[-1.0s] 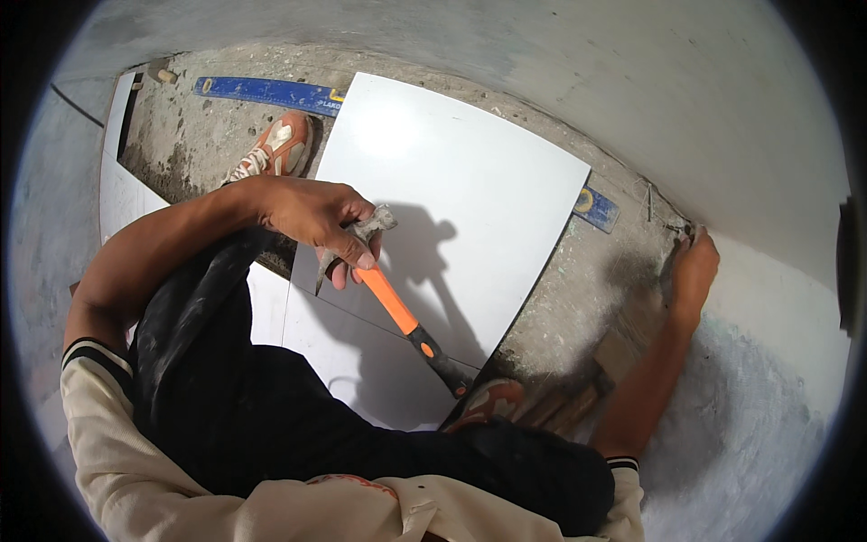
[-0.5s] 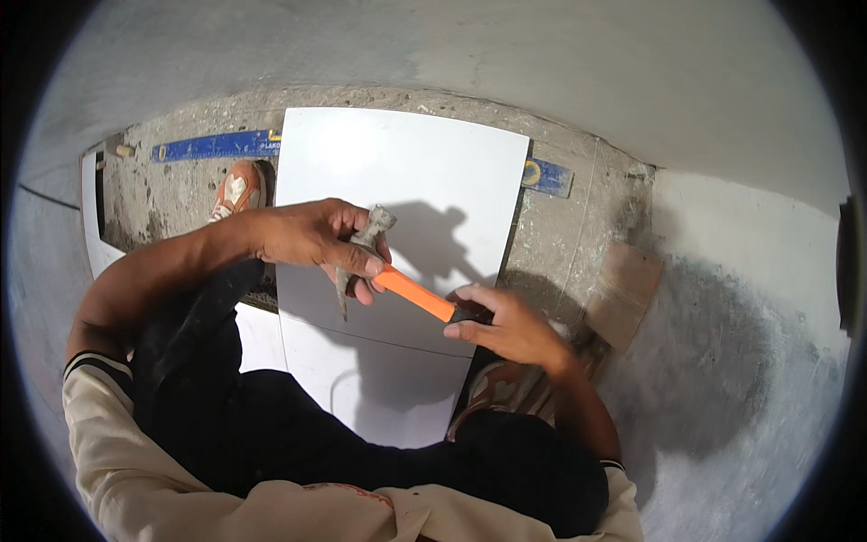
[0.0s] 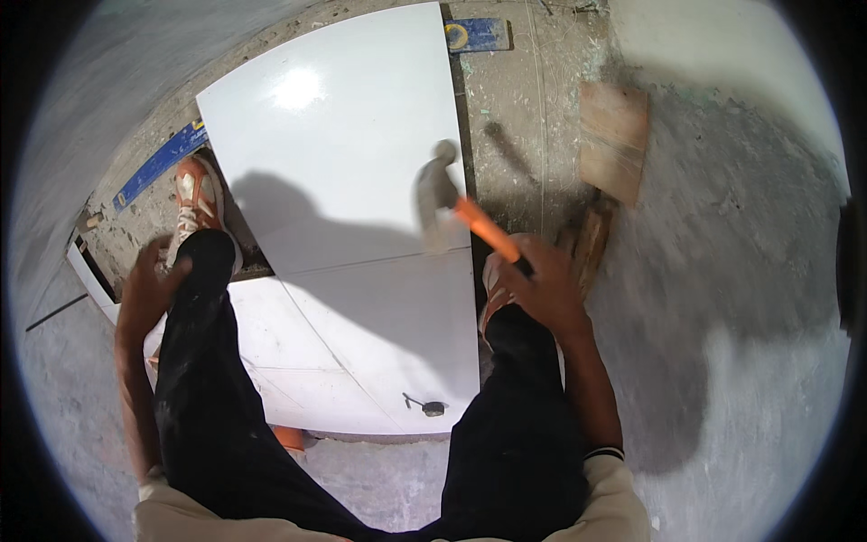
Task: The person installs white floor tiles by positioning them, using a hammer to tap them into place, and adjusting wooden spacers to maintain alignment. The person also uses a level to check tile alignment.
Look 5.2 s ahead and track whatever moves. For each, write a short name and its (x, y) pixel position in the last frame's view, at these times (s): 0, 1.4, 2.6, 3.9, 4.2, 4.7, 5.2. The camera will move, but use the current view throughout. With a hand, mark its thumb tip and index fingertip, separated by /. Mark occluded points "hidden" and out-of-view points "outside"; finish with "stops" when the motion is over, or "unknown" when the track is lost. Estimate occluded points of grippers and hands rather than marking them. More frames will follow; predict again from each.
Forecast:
claw hammer with orange and black handle: (482, 226) (619, 202) hidden hidden hidden hidden hidden
left hand: (187, 274)/(175, 247) (250, 353)/(217, 318) (165, 372)/(190, 345) (55, 338)/(57, 329) (54, 319)/(55, 311) (52, 321)/(54, 313) (79, 314)/(81, 309)
right hand: (493, 259)/(504, 245) (543, 354)/(550, 308) unknown

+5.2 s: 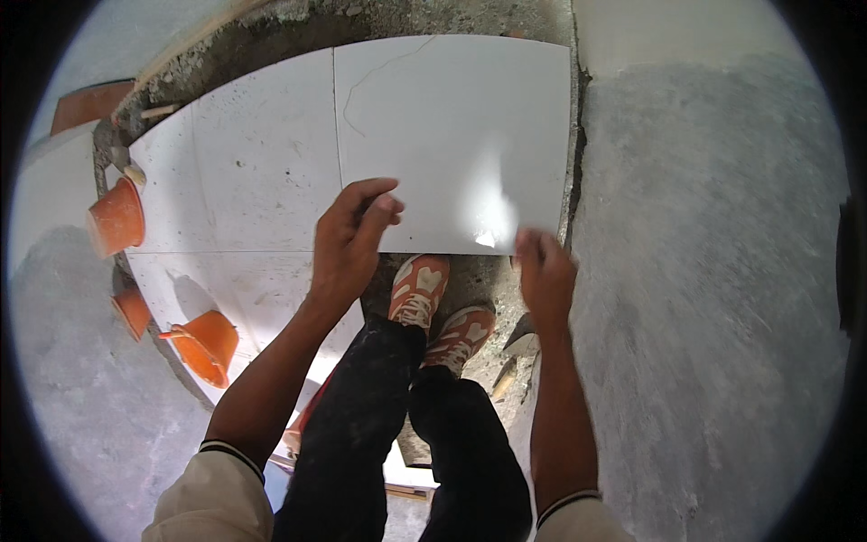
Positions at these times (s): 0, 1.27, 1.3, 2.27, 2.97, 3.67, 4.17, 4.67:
left hand: (391, 204)/(398, 193) (325, 221)/(332, 211) (325, 222)/(331, 212) (342, 237)/(347, 224) (401, 262)/(410, 263) (369, 236)/(390, 234) stops
right hand: (530, 234)/(528, 234) (588, 12)/(592, 14) (588, 11)/(593, 14) outside (501, 286)/(501, 285) (503, 253)/(511, 256) stops

